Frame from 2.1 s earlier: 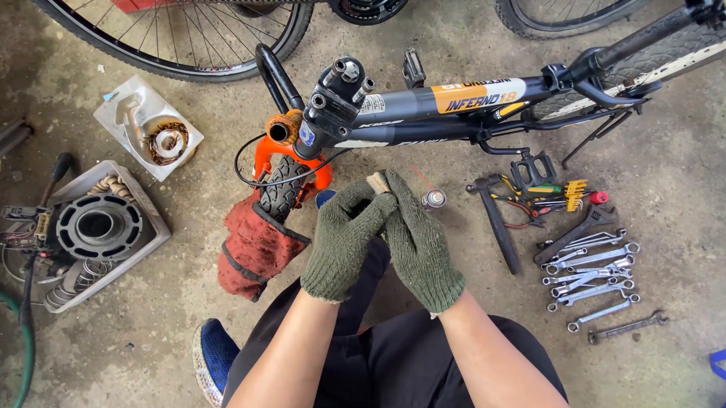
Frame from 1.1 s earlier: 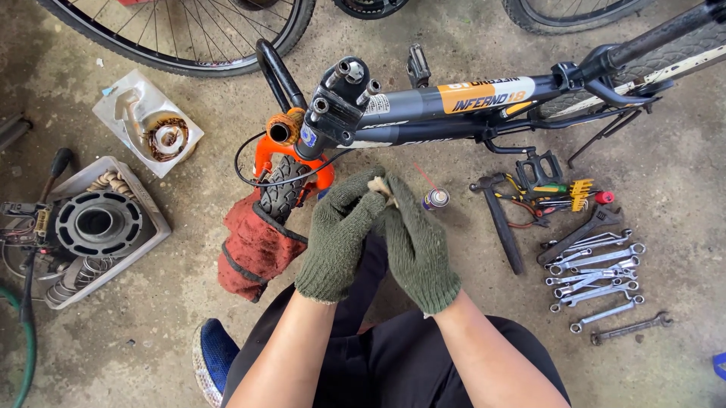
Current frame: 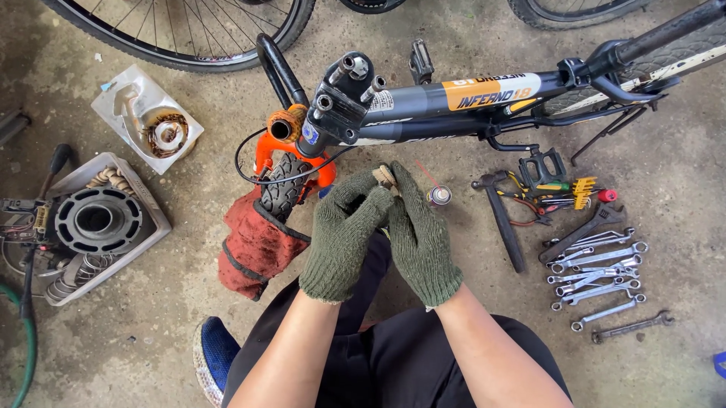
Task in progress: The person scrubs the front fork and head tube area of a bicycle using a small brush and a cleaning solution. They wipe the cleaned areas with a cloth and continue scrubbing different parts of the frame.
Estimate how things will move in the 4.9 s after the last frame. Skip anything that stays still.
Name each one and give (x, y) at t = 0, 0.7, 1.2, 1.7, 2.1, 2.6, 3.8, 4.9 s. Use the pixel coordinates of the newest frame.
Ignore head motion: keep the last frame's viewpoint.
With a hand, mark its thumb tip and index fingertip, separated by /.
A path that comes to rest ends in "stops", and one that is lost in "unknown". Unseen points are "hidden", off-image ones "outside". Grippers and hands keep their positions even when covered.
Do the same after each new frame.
small brush with tan bristles: (386, 178) (382, 184) (408, 189) (418, 196) (414, 187) (393, 179) stops
small metal nut: hidden hidden hidden (399, 189) (390, 183) (382, 181) (386, 185) (388, 186)
left hand: (381, 197)/(387, 177) (380, 201)/(384, 186) (393, 204)/(405, 190) (383, 198)/(401, 194) (377, 196)/(389, 190) (370, 189)/(379, 184) (374, 194)/(381, 189) (376, 195)/(383, 188)
right hand: (394, 211)/(394, 172) (392, 213)/(394, 177) (387, 213)/(403, 180) (396, 205)/(394, 181) (402, 204)/(397, 171) (400, 202)/(398, 170) (391, 212)/(389, 189) (396, 211)/(399, 194)

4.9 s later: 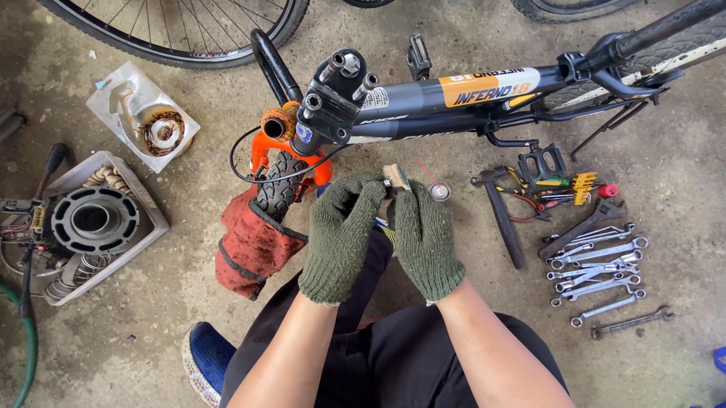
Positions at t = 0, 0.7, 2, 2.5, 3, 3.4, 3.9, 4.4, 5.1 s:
right hand: (395, 208)/(398, 190) (395, 221)/(398, 197) (392, 217)/(393, 196) (394, 210)/(392, 193) (390, 222)/(393, 195) (395, 217)/(396, 190) (394, 224)/(398, 198) (388, 212)/(398, 189) (388, 211)/(391, 191)

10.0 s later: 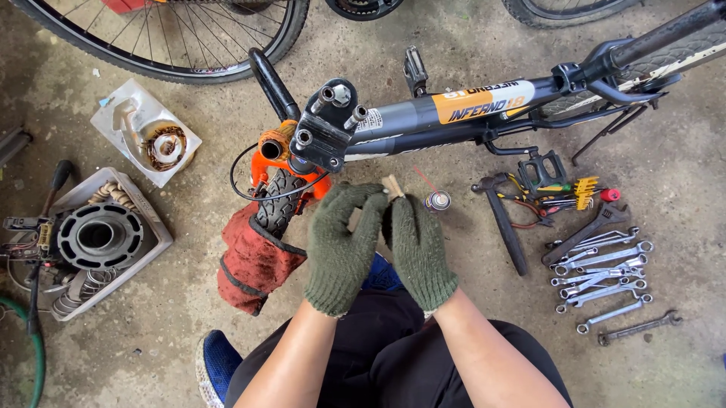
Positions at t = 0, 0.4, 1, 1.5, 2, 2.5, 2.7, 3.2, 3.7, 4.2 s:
right hand: (377, 222)/(384, 207) (382, 226)/(390, 203) (386, 219)/(385, 214) (390, 221)/(392, 199) (392, 223)/(395, 197) (388, 225)/(391, 199) (373, 231)/(392, 201) (377, 219)/(384, 195) (387, 228)/(392, 201) (388, 226)/(390, 202)

